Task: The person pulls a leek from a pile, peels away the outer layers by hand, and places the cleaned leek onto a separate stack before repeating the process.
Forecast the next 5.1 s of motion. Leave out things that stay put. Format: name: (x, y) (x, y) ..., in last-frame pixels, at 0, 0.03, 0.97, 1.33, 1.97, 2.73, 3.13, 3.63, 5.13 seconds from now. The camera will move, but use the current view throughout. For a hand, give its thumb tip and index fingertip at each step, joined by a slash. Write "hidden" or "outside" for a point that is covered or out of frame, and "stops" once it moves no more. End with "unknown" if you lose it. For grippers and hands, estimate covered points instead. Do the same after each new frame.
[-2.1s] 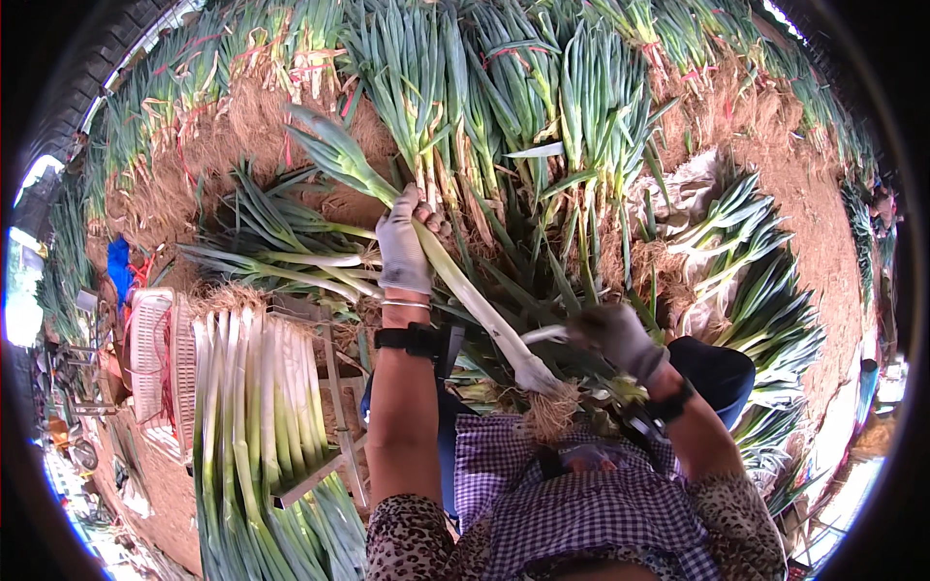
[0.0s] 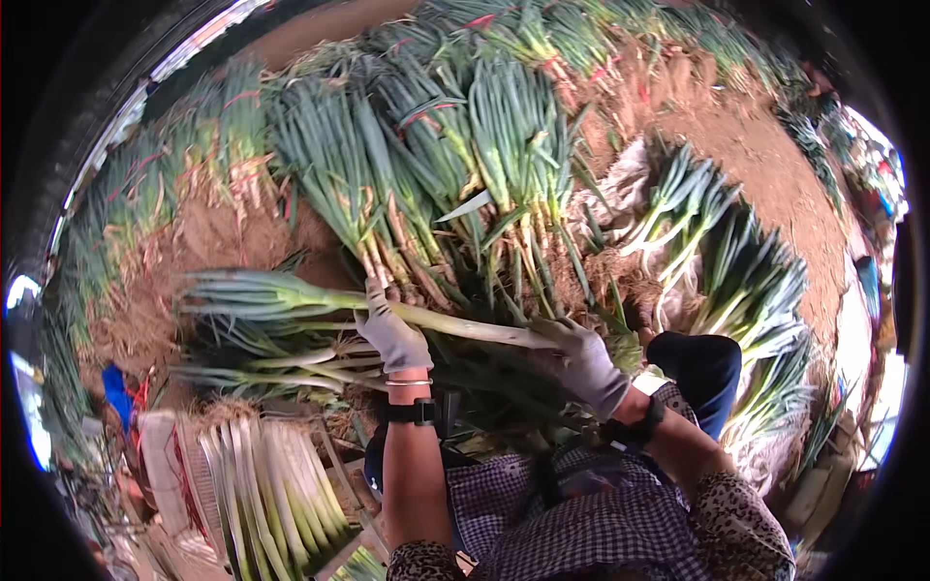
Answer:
leek with long white stalk: (395, 309) (389, 309) (345, 309) (355, 318) (360, 327) (368, 324) (365, 321) (367, 316) (418, 359)
left hand: (363, 282)/(369, 282) (363, 281)/(369, 280) (345, 305)/(342, 305) (339, 305)/(335, 307) (329, 311)/(324, 312) (318, 318)/(321, 317) (320, 317)/(324, 319) (330, 319)/(332, 316) (375, 321)/(380, 326)
right hand: (532, 363)/(535, 320) (531, 360)/(532, 322) (449, 356)/(457, 323) (504, 327)/(514, 314) (603, 323)/(607, 295) (613, 325)/(611, 314) (560, 346)/(557, 308) (518, 322)/(520, 298) (542, 458)/(532, 403)

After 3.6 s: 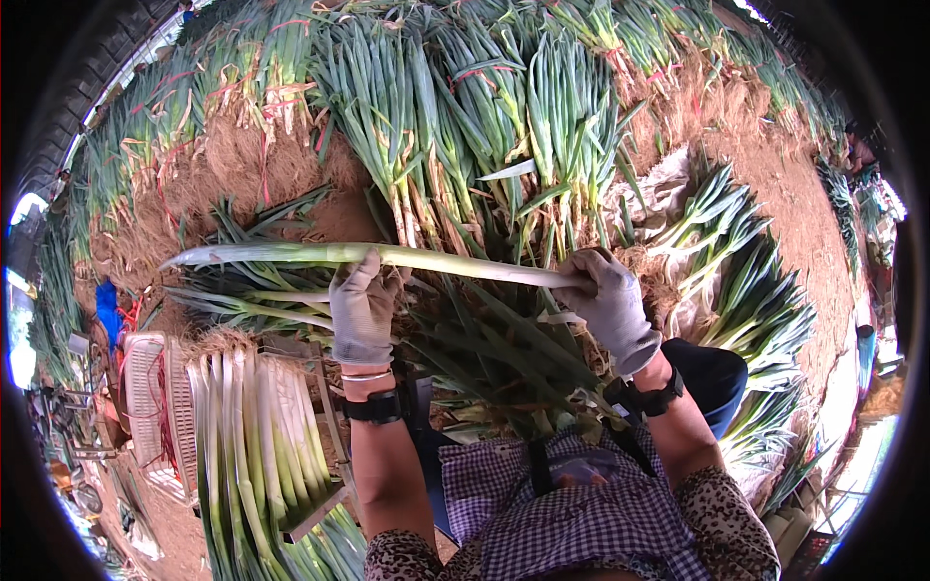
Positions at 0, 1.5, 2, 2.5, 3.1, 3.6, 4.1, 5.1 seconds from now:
leek with long white stalk: (400, 257) (438, 313) (410, 258) (338, 265) (297, 296) stops
left hand: (366, 251)/(368, 249) (400, 265)/(404, 272) (400, 237)/(414, 241) (335, 257)/(326, 260) (369, 309)/(365, 291) (402, 316)/(395, 304) (426, 310)/(420, 295) (471, 286)/(467, 276)
right hand: (562, 293)/(570, 269) (558, 437)/(560, 378) (639, 377)/(657, 320) (527, 393)/(515, 397) (507, 347)/(505, 335) (510, 274)/(509, 264) (503, 268)/(502, 262) (516, 238)/(538, 213)

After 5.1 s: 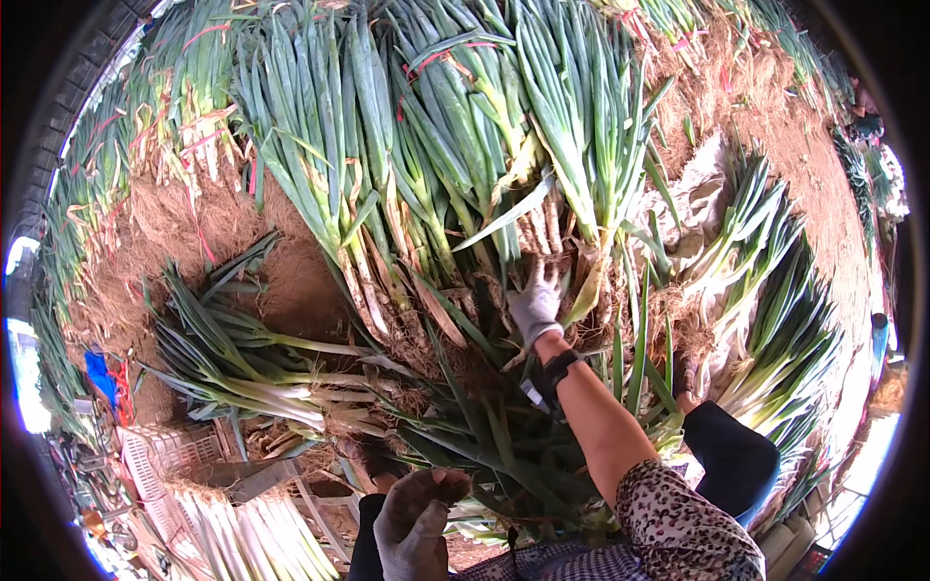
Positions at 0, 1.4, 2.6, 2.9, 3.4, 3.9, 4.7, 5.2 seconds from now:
leek with long leaves: hidden hidden (559, 186) (552, 198) (552, 198) (552, 210) (652, 533) (451, 396)
leek bundle tied with red string: (487, 138) (498, 149) (477, 170) (483, 168) (496, 166) (459, 172) (455, 189) (455, 189)
left hand: (444, 505)/(440, 472) (479, 442)/(479, 427) (479, 297)/(473, 286) (499, 298)/(499, 291) (485, 299)/(484, 294) (449, 308)/(437, 294) (579, 387)/(604, 372) (525, 538)/(502, 481)
right hand: (516, 290)/(543, 252) (543, 271)/(538, 265) (573, 281)/(570, 276) (543, 290)/(547, 278) (513, 314)/(497, 311) (581, 327)/(576, 321) outside (647, 521)/(670, 457)

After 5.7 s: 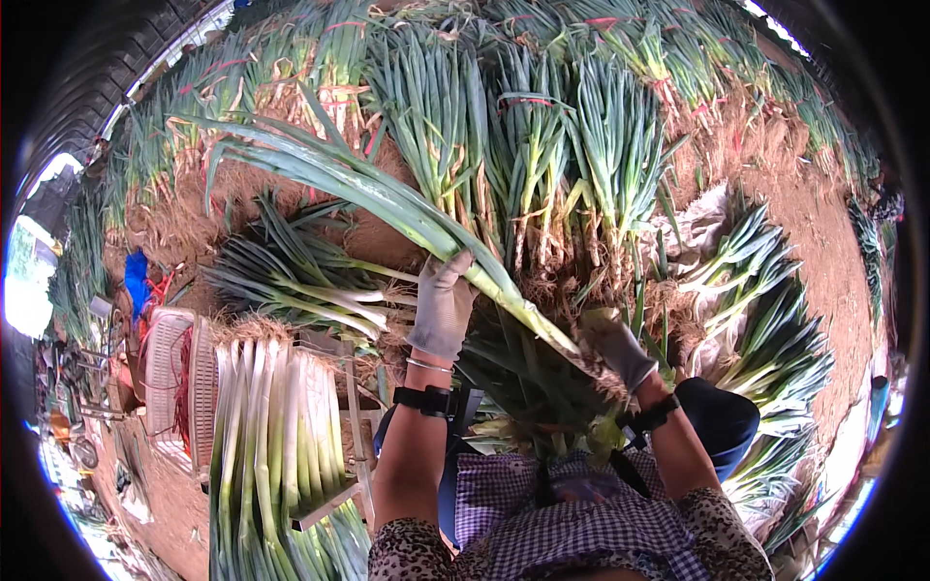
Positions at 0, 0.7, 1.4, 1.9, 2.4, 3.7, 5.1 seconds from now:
leek with long leaves: (443, 244) (434, 263) (441, 268) (414, 268) (444, 300) (411, 283) (422, 288)
left hand: (474, 255)/(471, 237) (441, 261)/(443, 231) (450, 264)/(447, 256) (401, 248)/(409, 251) (410, 247)/(417, 254) (368, 267)/(376, 262) (378, 263)/(385, 261)
right hand: (590, 325)/(582, 312) (607, 356)/(619, 346) (501, 264)/(513, 239) (550, 368)/(538, 342) (600, 388)/(567, 398) (566, 311)/(576, 288) (620, 353)/(635, 327)

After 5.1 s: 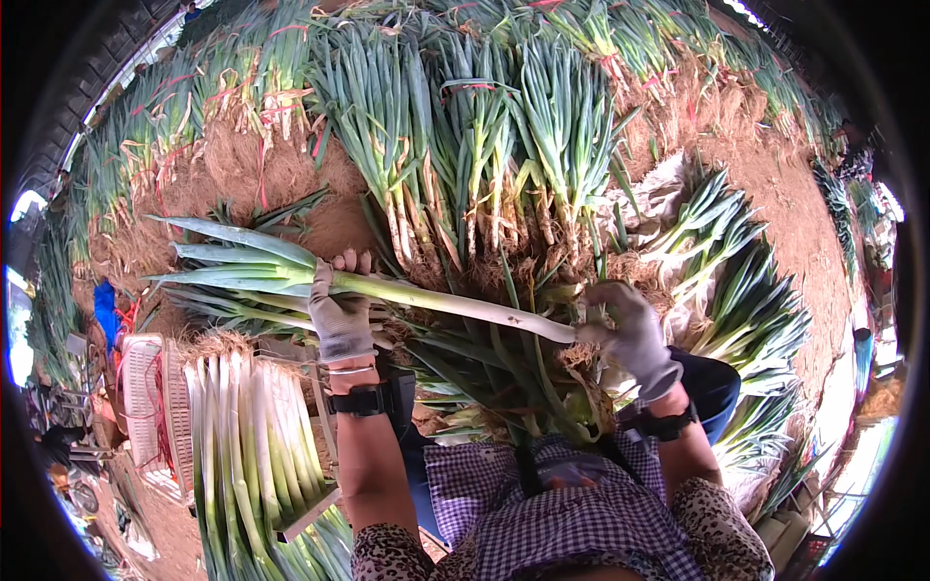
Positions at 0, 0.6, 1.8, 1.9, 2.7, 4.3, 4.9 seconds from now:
leek with long leaves: (371, 286) (360, 275) (382, 277) (382, 276) (362, 306) (336, 305) (267, 296)
left hand: (322, 266)/(329, 263) (341, 263)/(334, 257) (340, 270)/(338, 262) (342, 268)/(341, 260) (318, 262)/(320, 273) (317, 274)/(308, 274) (256, 301)/(247, 302)
right hand: (577, 330)/(591, 302) (526, 331)/(530, 312) (582, 307)/(571, 301) (585, 306)/(574, 300) (576, 285)/(566, 276) (675, 254)/(668, 258) (394, 325)/(393, 303)

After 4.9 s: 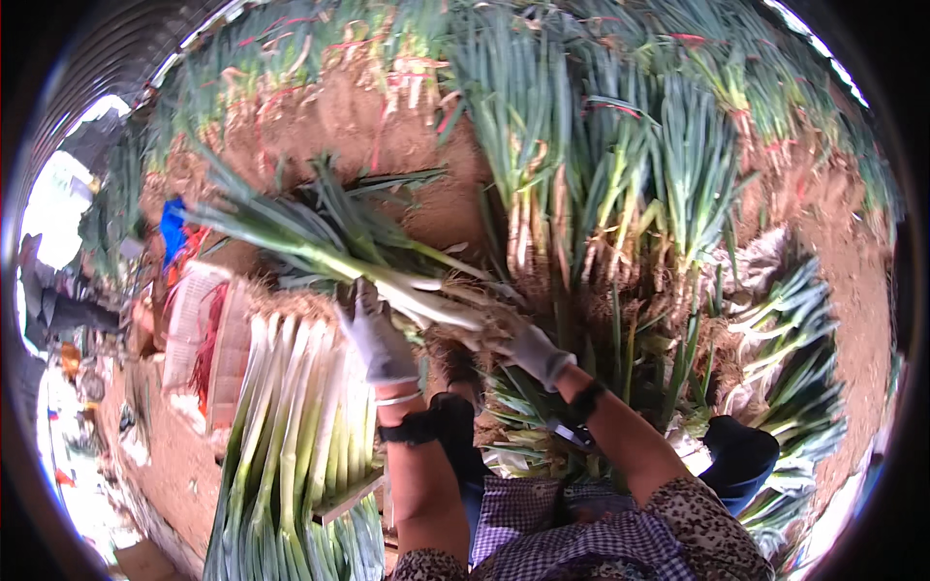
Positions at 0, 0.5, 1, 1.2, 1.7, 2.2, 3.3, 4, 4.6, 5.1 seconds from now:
leek with long leaves: (356, 272) (377, 282) (377, 282) (377, 282) (377, 282) (377, 282) (377, 282) (377, 282) (377, 282) hidden
left hand: (359, 285)/(344, 281) (526, 298)/(516, 281) (563, 304)/(555, 289) (568, 303)/(560, 287) (576, 297)/(563, 288) (586, 301)/(580, 288) (578, 303)/(569, 291) (560, 298)/(555, 285) (622, 310)/(611, 302) (611, 379)/(610, 385)
right hand: (491, 339)/(491, 315) (611, 324)/(610, 311) (624, 309)/(620, 308) (612, 308)/(608, 308) (638, 282)/(633, 275) (603, 280)/(628, 269) (602, 268)/(613, 250) (633, 284)/(633, 271) (832, 309)/(819, 281) (726, 529)/(727, 529)

